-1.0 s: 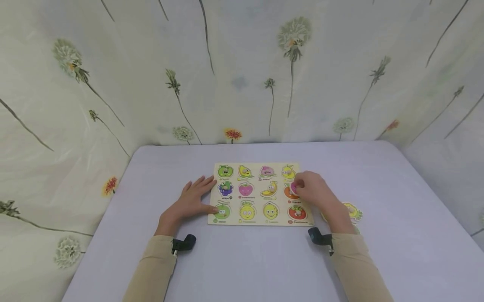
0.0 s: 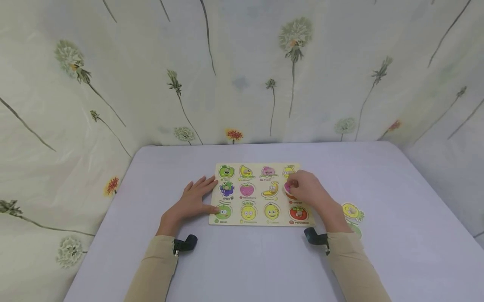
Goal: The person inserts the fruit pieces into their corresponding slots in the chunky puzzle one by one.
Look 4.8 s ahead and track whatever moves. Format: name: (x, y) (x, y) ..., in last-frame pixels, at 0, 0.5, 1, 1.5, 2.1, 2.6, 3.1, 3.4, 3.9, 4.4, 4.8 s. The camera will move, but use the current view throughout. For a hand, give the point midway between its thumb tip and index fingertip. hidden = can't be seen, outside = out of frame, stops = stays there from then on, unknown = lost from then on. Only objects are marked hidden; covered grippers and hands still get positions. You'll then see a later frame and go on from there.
pink strawberry puzzle piece: (290, 189) (282, 189) (275, 189) (271, 189) (265, 189) (261, 189) (257, 190) (254, 190) (250, 190) stops
right hand: (296, 187) (287, 188) (281, 188) (277, 189) (272, 189) (268, 188) (265, 188) (261, 188) (258, 188) stops

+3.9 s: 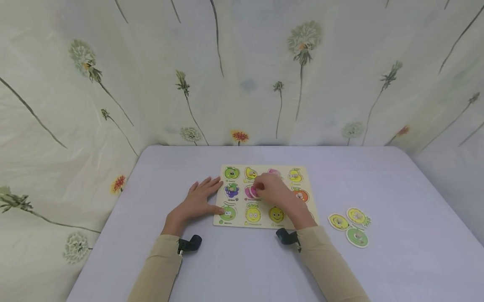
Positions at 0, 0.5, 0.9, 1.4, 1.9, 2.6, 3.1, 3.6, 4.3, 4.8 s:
right hand: (263, 190) (260, 189) (259, 189) (258, 189) (259, 189) (259, 189) (260, 189) (260, 190) (267, 185) (275, 185)

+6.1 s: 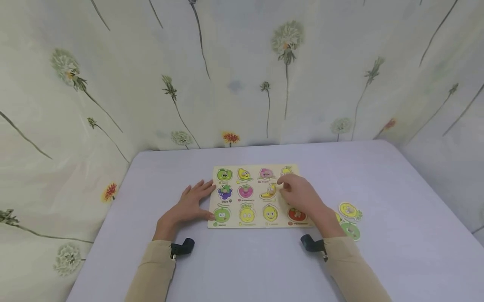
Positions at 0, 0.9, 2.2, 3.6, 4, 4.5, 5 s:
right hand: (287, 185) (303, 188) (328, 188) (347, 200) (353, 204) stops

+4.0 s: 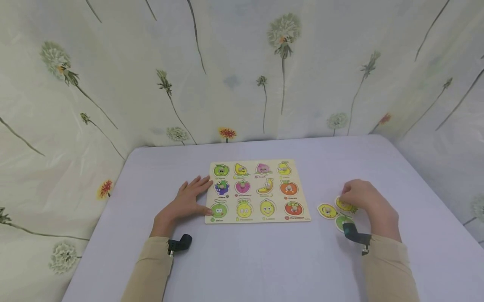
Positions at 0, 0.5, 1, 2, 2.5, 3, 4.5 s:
yellow pineapple puzzle piece: (346, 204) (346, 204) (346, 203) (339, 197) (330, 196) (322, 196) (295, 198)
right hand: (349, 198) (351, 202) (350, 200) (341, 195) (332, 194) (323, 194) (301, 196)

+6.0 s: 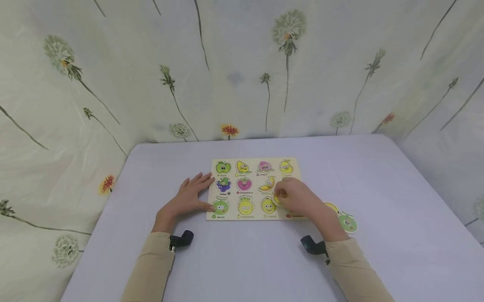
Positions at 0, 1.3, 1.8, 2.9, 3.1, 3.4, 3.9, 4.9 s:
yellow pineapple puzzle piece: (281, 198) (265, 201) (259, 202) (249, 204) stops
right hand: (285, 196) (270, 198) (265, 199) (255, 201) stops

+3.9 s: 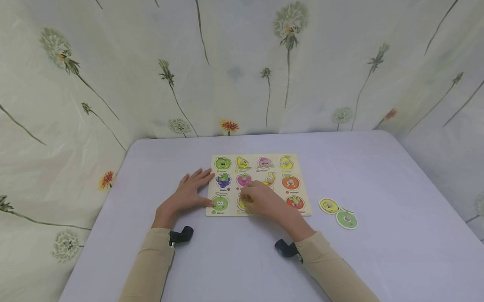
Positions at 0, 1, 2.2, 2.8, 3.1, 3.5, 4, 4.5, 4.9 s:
right hand: (252, 199) (252, 199) (252, 200) (253, 200) (254, 200) (257, 197) (264, 194) (274, 192) (283, 190)

